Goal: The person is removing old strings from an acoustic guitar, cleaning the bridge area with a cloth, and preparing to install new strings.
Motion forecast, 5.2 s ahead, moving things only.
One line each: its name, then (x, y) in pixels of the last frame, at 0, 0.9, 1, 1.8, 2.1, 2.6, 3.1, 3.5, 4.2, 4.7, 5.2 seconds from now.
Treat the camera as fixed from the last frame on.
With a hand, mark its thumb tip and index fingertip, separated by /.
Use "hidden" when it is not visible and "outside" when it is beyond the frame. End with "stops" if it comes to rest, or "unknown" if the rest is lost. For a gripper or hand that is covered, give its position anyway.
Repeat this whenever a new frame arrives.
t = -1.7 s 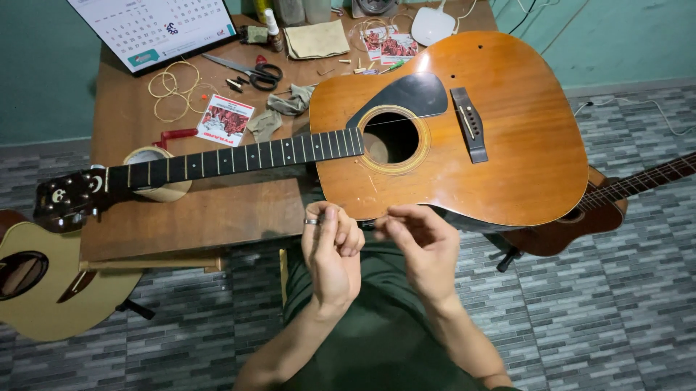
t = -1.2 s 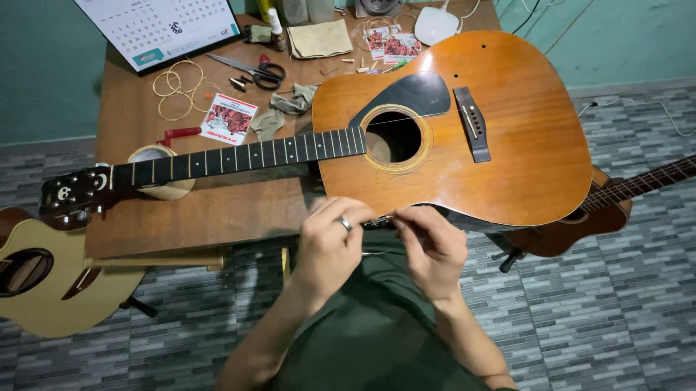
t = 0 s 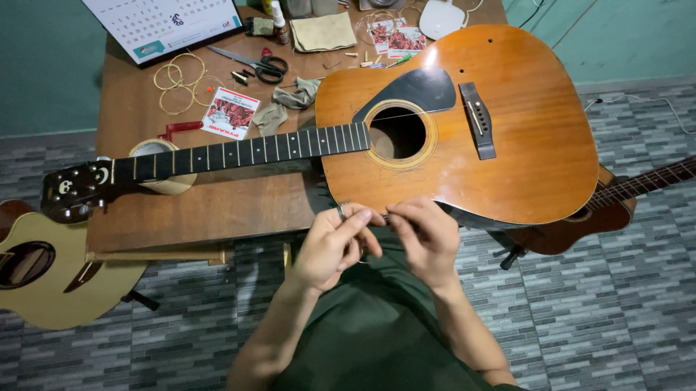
thin loose guitar string: (385, 215) (382, 216) (382, 217) (377, 246) (405, 196) (462, 143) (466, 109) (421, 103) (419, 105) (410, 102) (409, 104)
left hand: (366, 213)/(381, 220) (348, 205)/(360, 217) (350, 207)/(363, 216) (356, 205)/(364, 206) (393, 190)/(394, 184) (415, 114)/(420, 112) (454, 117)/(457, 102) (411, 107)/(408, 105) (408, 111)/(399, 115) (386, 107)/(386, 105) (386, 111)/(386, 106)
right hand: (389, 215)/(386, 212) (417, 212)/(410, 208) (403, 226)/(397, 221) (418, 220)/(414, 226) (424, 206)/(419, 211) (499, 151)/(495, 144) (471, 115)/(473, 110) (439, 107)/(441, 106) (442, 104)/(446, 104) (439, 104)/(442, 106) (438, 103)/(444, 101)

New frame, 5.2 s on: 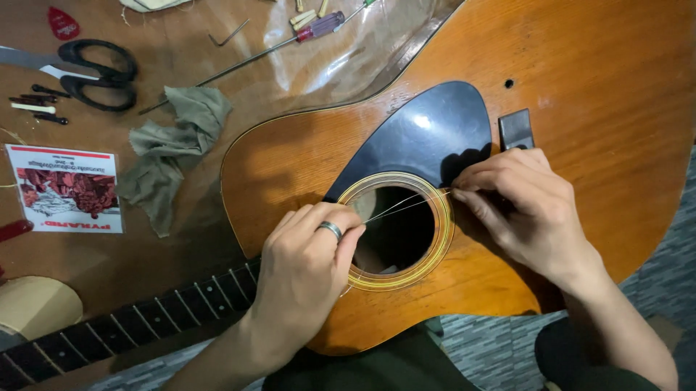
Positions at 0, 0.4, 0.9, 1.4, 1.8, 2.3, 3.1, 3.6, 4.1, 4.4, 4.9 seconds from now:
thin loose guitar string: (400, 204) (399, 213) (383, 219) (379, 219) (381, 218) (383, 217) (381, 217) (380, 217) (374, 219) (360, 284) outside
left hand: (360, 226)/(359, 228) (344, 242)/(346, 241) (306, 257)/(293, 279) (302, 254)/(290, 277) (302, 252)/(286, 277) (302, 253)/(290, 275) (302, 252)/(290, 274) (302, 250)/(287, 274) (302, 263)/(283, 286) (298, 320)/(307, 326) outside
right hand: (453, 196)/(464, 193) (473, 203)/(482, 192) (452, 204)/(464, 199) (455, 195)/(475, 196) (455, 195)/(476, 198) (456, 196)/(475, 199) (456, 193)/(475, 197) (460, 191)/(477, 191) (458, 209)/(469, 208) (481, 263)/(478, 262) outside

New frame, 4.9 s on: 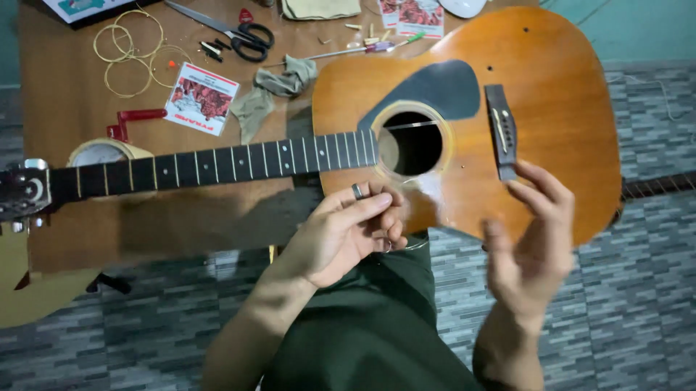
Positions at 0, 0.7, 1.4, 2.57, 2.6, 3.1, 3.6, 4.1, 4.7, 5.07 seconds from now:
thin loose guitar string: (409, 248) (428, 265) (416, 280) (404, 279) (401, 281) (404, 274) (398, 281) (408, 296) (397, 300) (398, 304)
left hand: (386, 200)/(395, 209) (400, 285)/(394, 254) (393, 293)/(400, 273) (389, 280)/(398, 281) (384, 279)/(392, 277) (366, 273)/(368, 263) (373, 295)/(381, 283) (383, 311)/(392, 304) (380, 316)/(386, 299) (386, 315)/(378, 295)
right hand: (484, 219)/(502, 184) (468, 264)/(449, 260) (436, 276)/(434, 273) (421, 290)/(420, 286) (415, 291)/(415, 287) (427, 272)/(421, 271) (421, 276)/(417, 269) (427, 289)/(421, 282) (413, 295)/(406, 291) (412, 296)/(403, 287)

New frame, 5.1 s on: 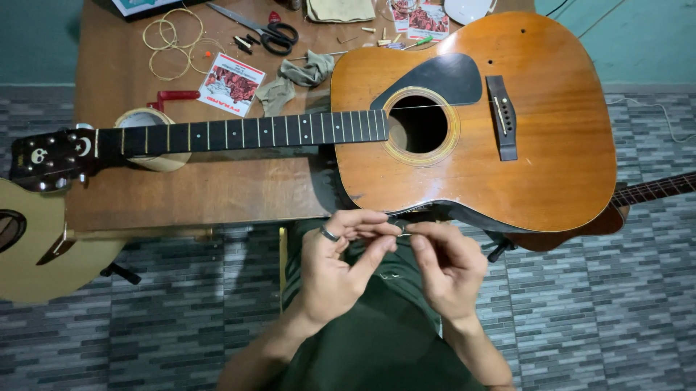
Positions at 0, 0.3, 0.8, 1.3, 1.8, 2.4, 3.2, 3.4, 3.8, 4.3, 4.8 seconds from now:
thin loose guitar string: (405, 234) (403, 235) (410, 240) (411, 245) (421, 234) (426, 240) (420, 236) (416, 236) (408, 242) (403, 234) (407, 241)
left hand: (393, 239)/(387, 219) (396, 240)/(399, 227) (400, 239)/(403, 226) (411, 257)/(412, 231) (415, 260)/(404, 266) (412, 249)/(405, 242) (400, 243)/(410, 245) (405, 240)/(412, 230) (398, 236)/(408, 235) (388, 233)/(397, 231) (396, 242)/(406, 240)
right hand: (417, 231)/(409, 223) (411, 236)/(409, 232) (429, 238)/(423, 242) (431, 237)/(426, 240) (431, 232)/(427, 234) (448, 245)/(445, 241) (442, 237)/(435, 233) (432, 237)/(423, 234) (419, 241)/(411, 235) (405, 246)/(412, 231) (406, 246)/(409, 234)

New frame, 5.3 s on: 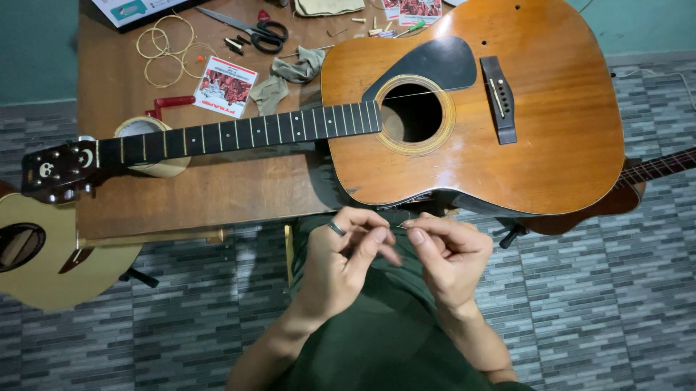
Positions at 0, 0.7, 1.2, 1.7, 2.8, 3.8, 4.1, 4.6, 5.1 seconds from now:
thin loose guitar string: (398, 227) (392, 235) (391, 239) (399, 232) (396, 221) (386, 218) (385, 222) (394, 209) (391, 207)
left hand: (383, 230)/(390, 226) (390, 238)/(349, 237) (395, 250)/(355, 241) (389, 219)/(366, 244) (373, 206)/(373, 245) (384, 221)/(391, 232) (375, 222)/(385, 237) (365, 203)/(380, 214) (371, 204)/(386, 214)
right hand: (408, 231)/(406, 225) (393, 238)/(392, 236) (396, 238)/(393, 236) (408, 233)/(406, 227) (399, 241)/(396, 239) (430, 221)/(403, 200) (403, 204)/(396, 204) (421, 218)/(422, 209) (386, 221)/(381, 219)

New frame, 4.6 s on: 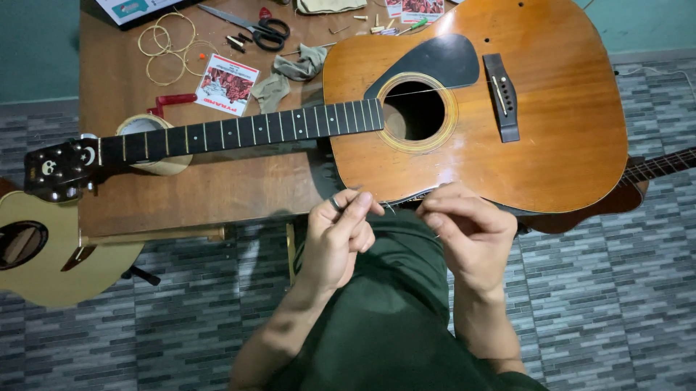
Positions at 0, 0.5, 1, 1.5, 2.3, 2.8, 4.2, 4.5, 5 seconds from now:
thin loose guitar string: (397, 205) (394, 203) (386, 209) (389, 209) (376, 220) (393, 219) (384, 216) (390, 203) (382, 208)
left hand: (367, 199)/(383, 210) (374, 200)/(388, 209) (357, 201)/(378, 209) (367, 207)/(384, 205) (367, 216)/(378, 208) (383, 237)/(389, 232) (370, 219)/(382, 218) (363, 206)/(373, 208) (372, 202)/(379, 198)
right hand: (424, 214)/(425, 205) (389, 217)/(384, 215) (396, 220)/(402, 202) (399, 218)/(394, 208) (386, 223)/(374, 217) (407, 215)/(402, 198) (398, 222)/(391, 217) (422, 192)/(418, 182) (399, 238)/(382, 243)

